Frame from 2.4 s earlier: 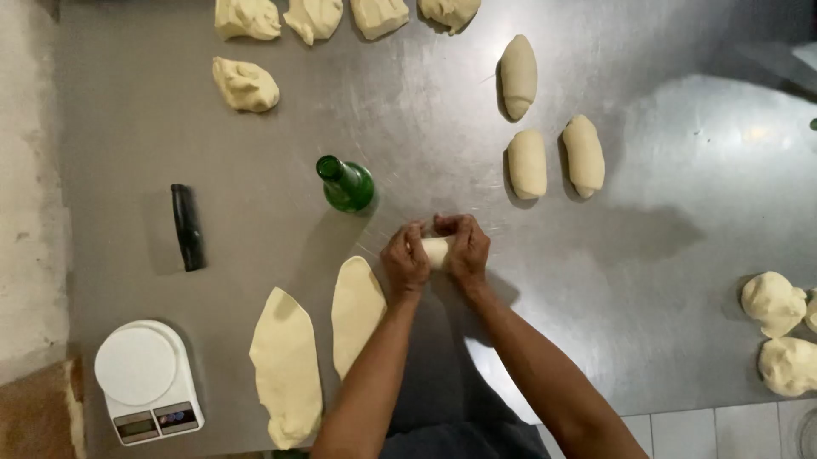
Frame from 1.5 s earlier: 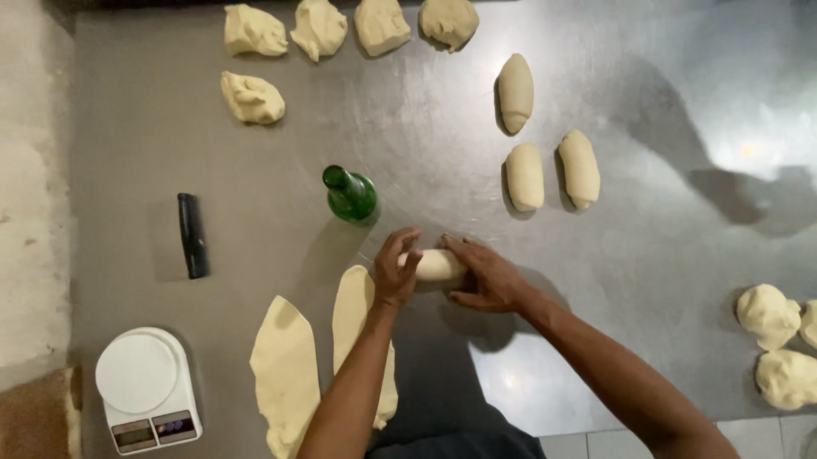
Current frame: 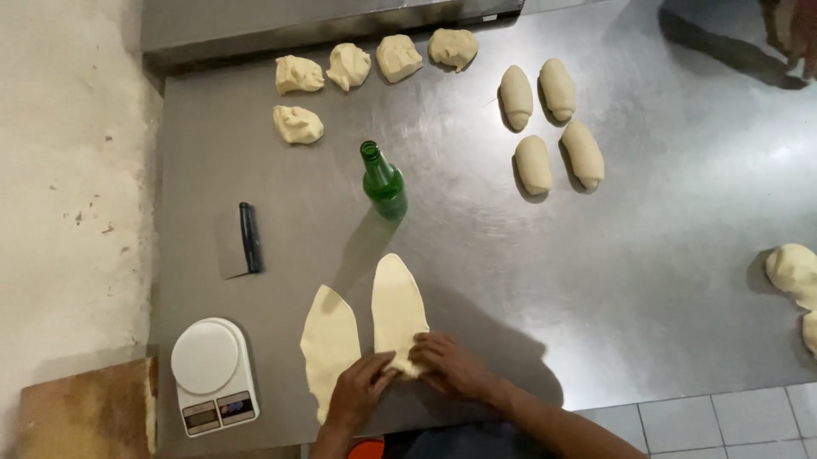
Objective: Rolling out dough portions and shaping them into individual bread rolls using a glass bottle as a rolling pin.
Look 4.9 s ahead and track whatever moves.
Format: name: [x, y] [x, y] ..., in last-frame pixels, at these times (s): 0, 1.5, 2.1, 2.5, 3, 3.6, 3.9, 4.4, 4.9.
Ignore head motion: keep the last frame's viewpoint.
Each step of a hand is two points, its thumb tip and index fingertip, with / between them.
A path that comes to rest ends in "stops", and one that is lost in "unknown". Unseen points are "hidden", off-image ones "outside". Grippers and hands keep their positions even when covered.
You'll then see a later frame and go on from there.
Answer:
pale dough piece: [400, 316] [404, 275] [404, 259] [374, 259] [437, 243] [535, 134] [519, 153] [530, 193] [530, 193]
pale dough piece: [329, 347] [329, 347] [329, 347] [329, 347] [329, 347] [329, 347] [328, 333] [310, 382] [297, 403]
left hand: [395, 378]/[393, 354] [399, 279]/[399, 259] [372, 230]/[380, 226] [346, 262]/[351, 249] [355, 250]/[349, 238] [374, 253]/[364, 243] [350, 365]/[337, 347] [345, 416]/[339, 388] [372, 396]/[356, 379]
right hand: [425, 373]/[412, 353] [421, 271]/[420, 252] [428, 217]/[420, 229] [376, 279]/[367, 244] [427, 231]/[425, 224] [520, 131]/[548, 100] [474, 194]/[508, 155] [364, 422]/[356, 398] [367, 398]/[372, 382]

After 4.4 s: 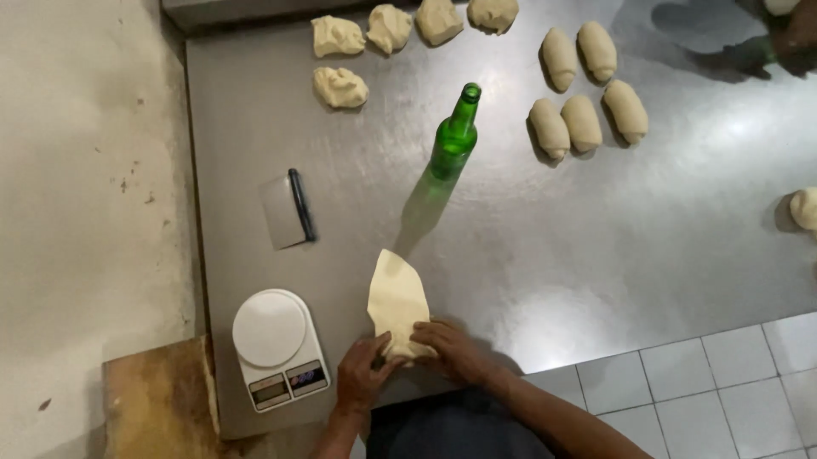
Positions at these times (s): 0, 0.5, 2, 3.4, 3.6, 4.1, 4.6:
green glass bottle: [456, 138] [456, 138] [456, 138] [456, 138] [456, 138] [461, 130] [364, 241]
pale dough piece: [398, 306] [405, 299] [397, 312] [376, 283] [411, 260] [489, 209] [513, 49]
left hand: [400, 365]/[390, 340] [430, 338]/[408, 327] [391, 320]/[384, 302] [350, 267]/[353, 247] [343, 240]/[341, 225] [484, 135]/[462, 106] [382, 236]/[348, 224]
right hand: [419, 368]/[409, 346] [425, 339]/[426, 325] [408, 307]/[402, 290] [377, 282]/[369, 251] [379, 296]/[365, 273] [490, 194]/[486, 185] [485, 51]/[529, 18]

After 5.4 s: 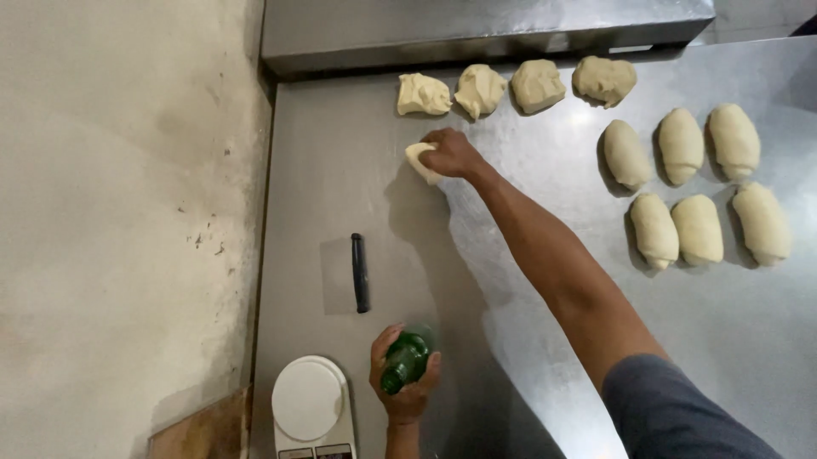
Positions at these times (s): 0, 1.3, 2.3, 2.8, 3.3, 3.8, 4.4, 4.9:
green glass bottle: [406, 360] [462, 426] [462, 329] [472, 423] [459, 386] [479, 293] [465, 289] [455, 281]
pale dough portion: [425, 161] [456, 383] stops
pale dough portion: [423, 94] [423, 94] [423, 94] [423, 94] [423, 94] [423, 94] [449, 127] [701, 444]
left hand: [434, 354]/[396, 334] [458, 455]/[443, 383] [453, 339]/[437, 310] [456, 425]/[437, 391] [443, 420]/[444, 395] [476, 323]/[444, 283] [471, 315]/[430, 288] [469, 328]/[438, 306]
right hand: [427, 160]/[423, 141] [479, 458]/[487, 438] [463, 334]/[458, 311] [467, 444]/[470, 404] [456, 414]/[456, 373] [428, 150]/[426, 110] [452, 114]/[451, 107] [726, 454]/[712, 404]

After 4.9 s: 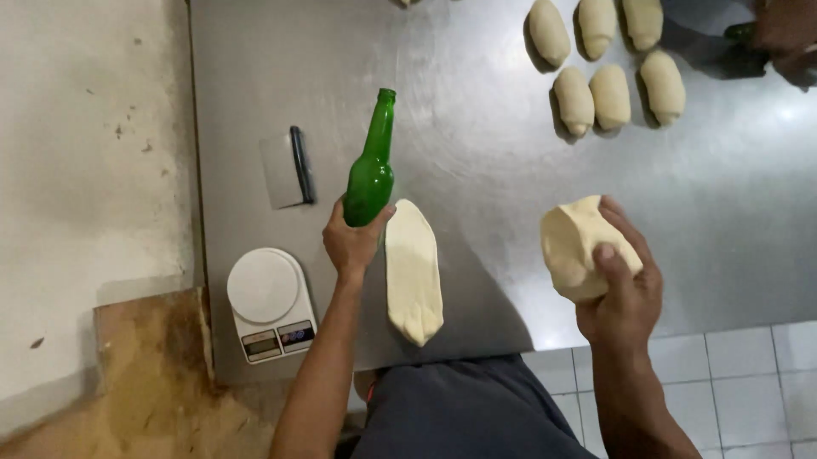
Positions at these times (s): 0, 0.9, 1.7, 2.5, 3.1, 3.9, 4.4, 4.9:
green glass bottle: [371, 172] [488, 229] [479, 232] [486, 211] [485, 226] [440, 156] [568, 246] [572, 185]
pale dough portion: [586, 247] [481, 247] stops
pale dough portion: outside outside outside outside [342, 14] [634, 232] [561, 243] [561, 243]
left hand: [393, 214]/[361, 202] [482, 224]/[469, 201] [459, 215]/[434, 197] [489, 242]/[460, 197] [462, 232]/[448, 224] [467, 194]/[426, 183] [559, 275]/[532, 233] [559, 168]/[539, 177]
right hand: [600, 245]/[595, 210] [488, 213]/[484, 204] [477, 226]/[476, 212] [471, 170]/[465, 154] [353, 41]/outside [691, 217]/[647, 193] [589, 255]/[592, 234] [568, 166]/[567, 159]

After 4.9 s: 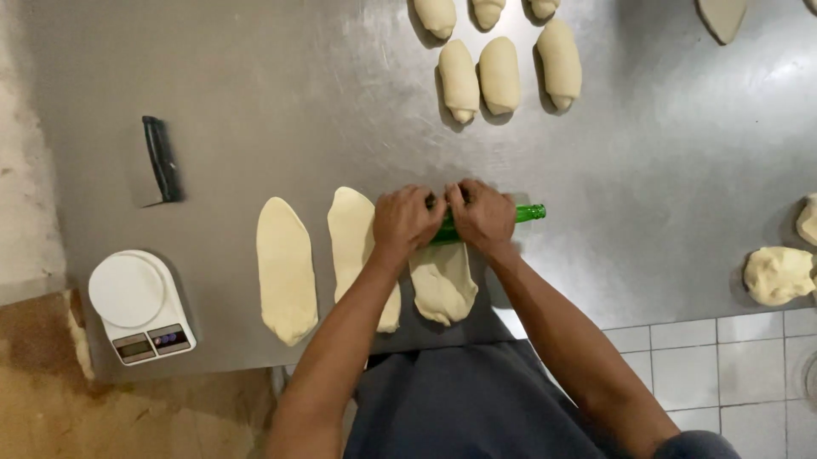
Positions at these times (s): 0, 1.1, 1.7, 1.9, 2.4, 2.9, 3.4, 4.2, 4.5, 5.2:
green glass bottle: [457, 219] [445, 341] [410, 211] [416, 230] [440, 273] [454, 267] [439, 191] [419, 164] [410, 164] [506, 248]
pale dough portion: outside outside outside outside outside outside outside outside [596, 241] [488, 256]
left hand: [445, 198]/[428, 202] [423, 361]/[416, 325] [377, 188]/[368, 184] [395, 234]/[378, 213] [424, 257]/[401, 222] [439, 298]/[433, 263] [429, 226]/[404, 181] [426, 198]/[398, 194] [423, 194]/[404, 183] [492, 273]/[489, 233]
right hand: [455, 198]/[457, 190] [442, 370]/[435, 319] [402, 187]/[406, 178] [411, 240]/[411, 215] [438, 277]/[440, 249] [456, 303]/[452, 252] outside outside [674, 223]/[636, 196] [505, 252]/[505, 227]

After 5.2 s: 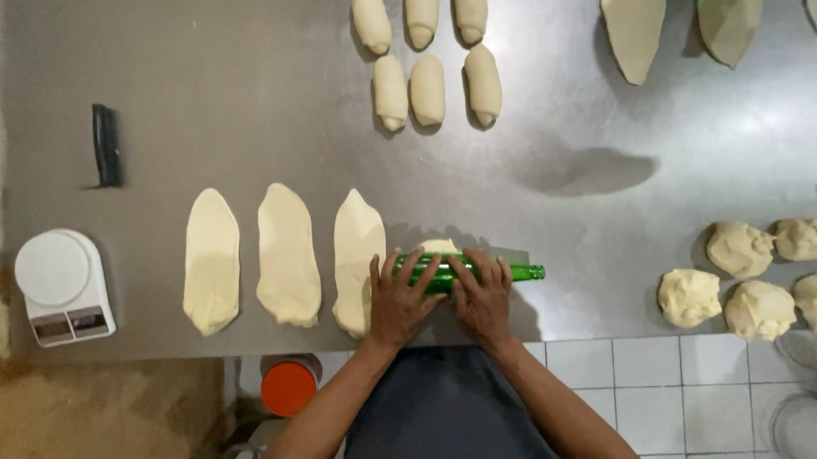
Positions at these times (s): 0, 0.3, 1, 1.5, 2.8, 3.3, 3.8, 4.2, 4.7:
green glass bottle: [454, 272] [457, 225] [454, 249] [464, 338] [451, 210] [420, 185] [434, 248] [513, 311] [504, 277]
pale dough portion: hidden hidden hidden hidden outside [481, 169] [499, 294] [497, 309] [497, 309]
left hand: [444, 298]/[436, 257] [440, 216]/[423, 214] [432, 221]/[415, 215] [455, 368]/[441, 335] [448, 240]/[430, 201] [428, 217]/[410, 210] [455, 286]/[424, 262] [499, 333]/[499, 301] [490, 268]/[476, 255]
right hand: [454, 276]/[452, 252] [454, 221]/[455, 217] [451, 231]/[453, 227] [462, 365]/[459, 315] outside [552, 157]/[504, 143] [466, 314]/[482, 281] [511, 322]/[511, 299] [511, 258]/[509, 255]

